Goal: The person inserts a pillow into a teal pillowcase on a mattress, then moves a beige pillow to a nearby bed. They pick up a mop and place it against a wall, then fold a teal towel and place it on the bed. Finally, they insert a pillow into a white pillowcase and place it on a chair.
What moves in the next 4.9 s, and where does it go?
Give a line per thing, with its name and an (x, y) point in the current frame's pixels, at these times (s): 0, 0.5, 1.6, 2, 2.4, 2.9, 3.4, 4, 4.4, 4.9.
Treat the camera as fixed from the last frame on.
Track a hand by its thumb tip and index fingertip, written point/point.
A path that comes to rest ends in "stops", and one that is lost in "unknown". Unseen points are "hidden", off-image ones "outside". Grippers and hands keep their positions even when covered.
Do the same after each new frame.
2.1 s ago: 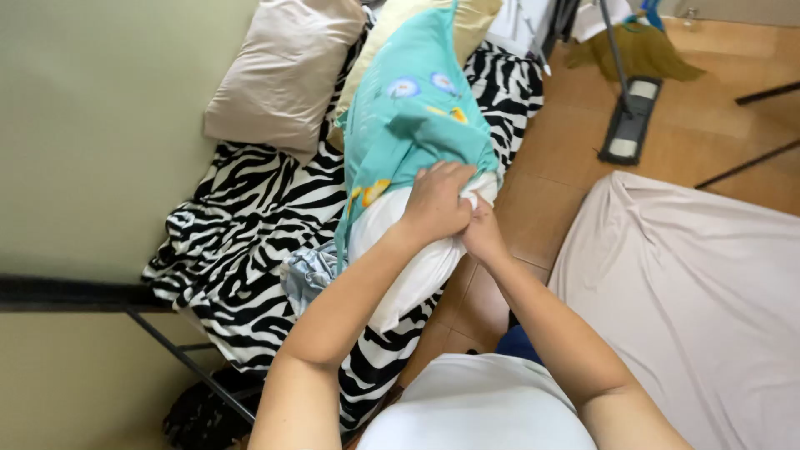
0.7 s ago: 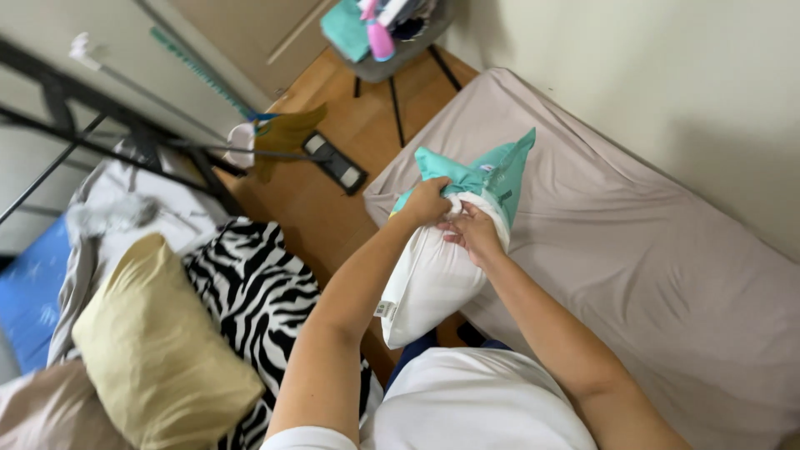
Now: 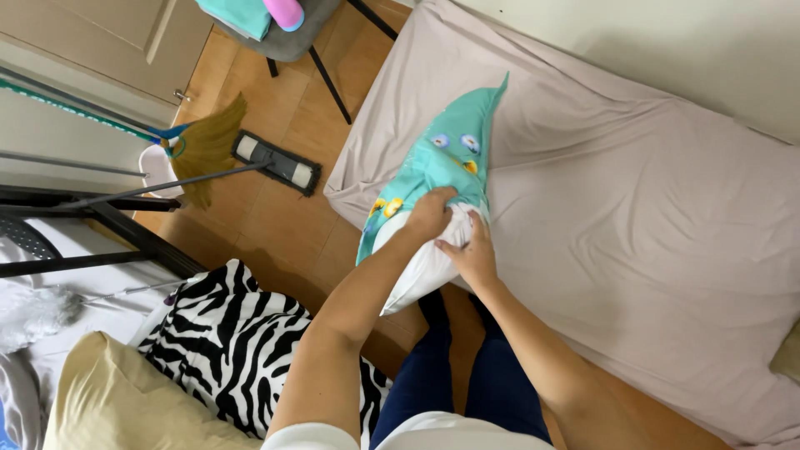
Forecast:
teal pillowcase: (448, 156) (497, 169) (464, 96) (469, 92) (494, 100) (517, 95) (527, 93) (516, 89) (451, 111) (442, 101)
white pillow: (425, 256) (473, 260) (469, 173) (488, 156) (521, 161) (540, 153) (553, 148) (549, 137) (489, 135) (470, 136)
left hand: (445, 207)/(454, 192) (487, 207)/(495, 191) (452, 143)/(462, 128) (468, 133)/(467, 119) (493, 140)/(495, 128) (507, 139)/(507, 140) (518, 129)/(519, 121) (523, 123)/(509, 117) (476, 148)/(469, 141) (455, 136)/(447, 117)
right hand: (437, 245)/(472, 210) (474, 263)/(518, 220) (484, 122)/(487, 107) (484, 159)/(491, 140) (492, 196)/(517, 154) (522, 177)/(542, 141) (536, 177)/(555, 139) (525, 161)/(541, 126) (445, 165)/(449, 152) (470, 134)/(481, 116)

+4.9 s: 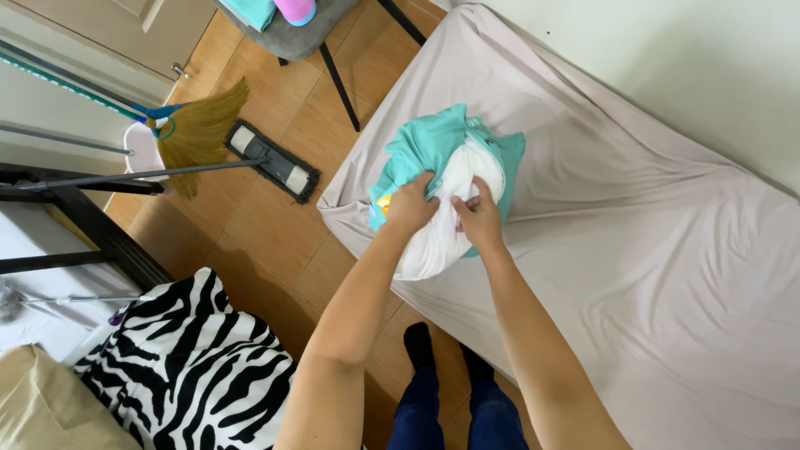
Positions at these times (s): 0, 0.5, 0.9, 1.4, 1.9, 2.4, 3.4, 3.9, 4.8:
teal pillowcase: (428, 153) (428, 161) (447, 179) (464, 184) (490, 182) (447, 171) (412, 167) (400, 173) (409, 164)
white pillow: (456, 200) (453, 215) (486, 221) (501, 225) (525, 226) (501, 192) (459, 168) (448, 174) (454, 179)
left hand: (437, 198)/(431, 173) (429, 212)/(437, 194) (444, 234)/(459, 222) (448, 242)/(446, 229) (469, 244)/(468, 232) (455, 266)/(451, 243) (423, 240)/(422, 224) (395, 239)/(370, 227) (367, 197)/(371, 202)
right hand: (457, 197)/(474, 175) (457, 185)/(456, 173) (440, 262)/(466, 233) (470, 270)/(478, 242) (481, 270)/(494, 237) (467, 217)/(483, 198) (438, 187)/(431, 188) (433, 196)/(423, 203) (400, 215)/(406, 212)

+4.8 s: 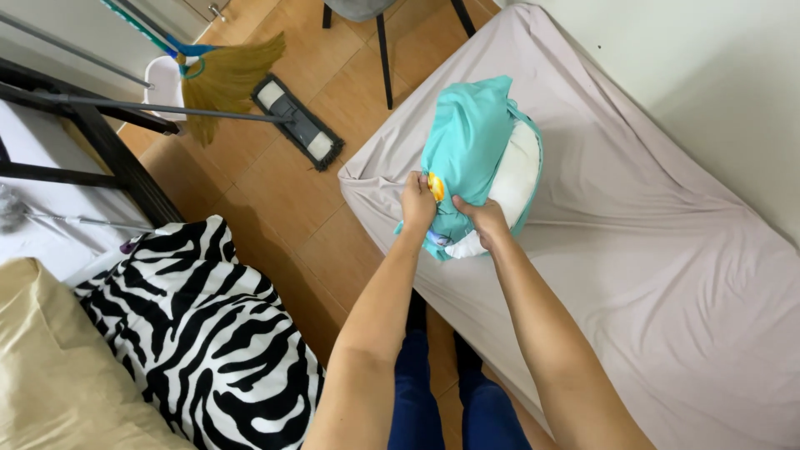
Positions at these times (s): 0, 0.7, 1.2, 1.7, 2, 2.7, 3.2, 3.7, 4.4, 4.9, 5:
teal pillowcase: (472, 150) (416, 165) (435, 156) (454, 157) (460, 149) (461, 133) (440, 124) (417, 140) (429, 151) (442, 169) (445, 173)
white pillow: (515, 172) (449, 175) (473, 172) (488, 174) (499, 166) (507, 126) (472, 123) (441, 153) (447, 165) (468, 201) (473, 202)
left hand: (423, 175)/(425, 181) (366, 188)/(368, 195) (442, 200)/(440, 179) (454, 201)/(454, 172) (466, 214)/(476, 178) (463, 203)/(459, 179) (454, 146)/(451, 145) (425, 159)/(419, 161) (439, 183)/(437, 170) (462, 210)/(459, 184) (468, 211)/(462, 182)
right hand: (454, 198)/(456, 197) (401, 205)/(406, 211) (442, 202)/(441, 208) (450, 223)/(451, 226) (470, 215)/(469, 213) (468, 170)/(478, 173) (455, 174)/(455, 166) (445, 145)/(444, 138) (446, 155)/(462, 136) (484, 197)/(473, 199) (498, 203)/(486, 200)

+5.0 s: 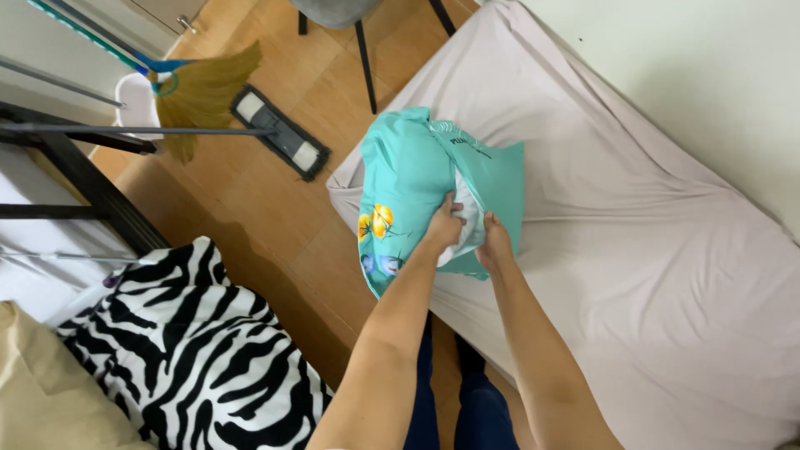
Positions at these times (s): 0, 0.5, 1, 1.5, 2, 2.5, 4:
teal pillowcase: (435, 185) (526, 249) (356, 358) outside outside outside outside
white pillow: (465, 212) (493, 272) (337, 392) outside outside outside hidden
left hand: (460, 222)/(452, 193) (439, 275)/(439, 254) (261, 441)/(179, 431) outside outside outside outside
right hand: (489, 211)/(477, 210) (498, 258)/(504, 249) (340, 366)/(334, 343) outside outside outside outside

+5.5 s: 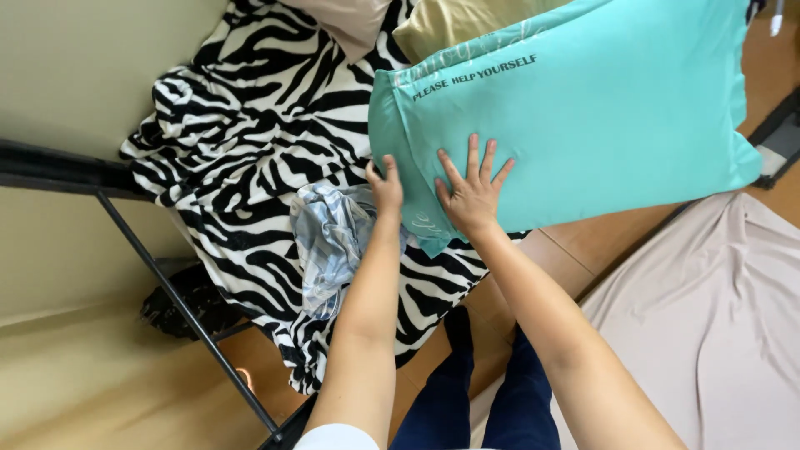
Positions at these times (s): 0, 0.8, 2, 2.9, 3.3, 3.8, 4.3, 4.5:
teal pillowcase: (556, 119) (642, 159) outside outside outside outside outside outside
left hand: (394, 158)/(376, 156) (550, 193)/(528, 162) outside outside outside outside outside outside
right hand: (436, 181)/(440, 151) (500, 249)/(605, 199) outside outside outside outside outside outside

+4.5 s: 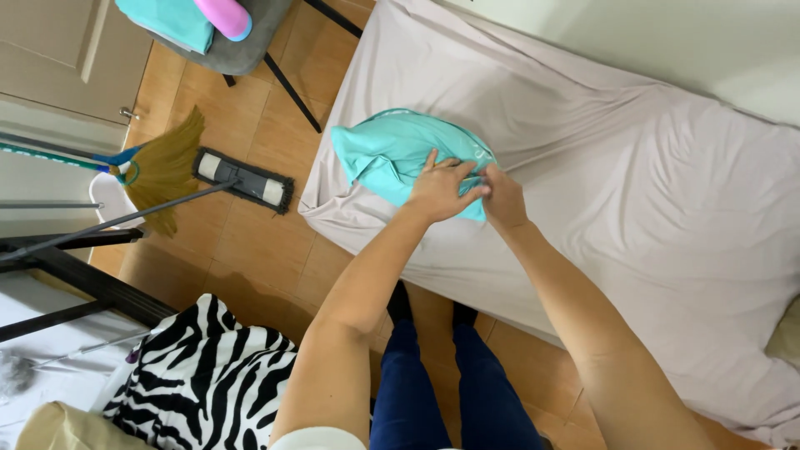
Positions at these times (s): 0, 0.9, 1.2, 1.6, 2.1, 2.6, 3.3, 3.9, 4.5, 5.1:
teal pillowcase: (415, 160) (398, 161) (405, 169) (394, 188) (388, 174) (461, 189) (454, 164) (445, 162) stops
left hand: (482, 185)/(474, 162) (443, 172)/(438, 170) (438, 170)/(433, 172) (421, 180)/(414, 182) (420, 196)/(403, 176) (403, 146)/(402, 163) (418, 181)/(418, 177) (487, 208)/(480, 169) (476, 202)/(467, 162) (482, 194)/(466, 159)
right hand: (484, 179)/(483, 173) (472, 160)/(476, 150) (462, 203)/(472, 172) (442, 179)/(448, 187) (440, 153)/(448, 159) (511, 149)/(521, 127) (483, 230)/(492, 219) (527, 247)/(538, 250) (512, 223)/(514, 230) (508, 216)/(514, 227)

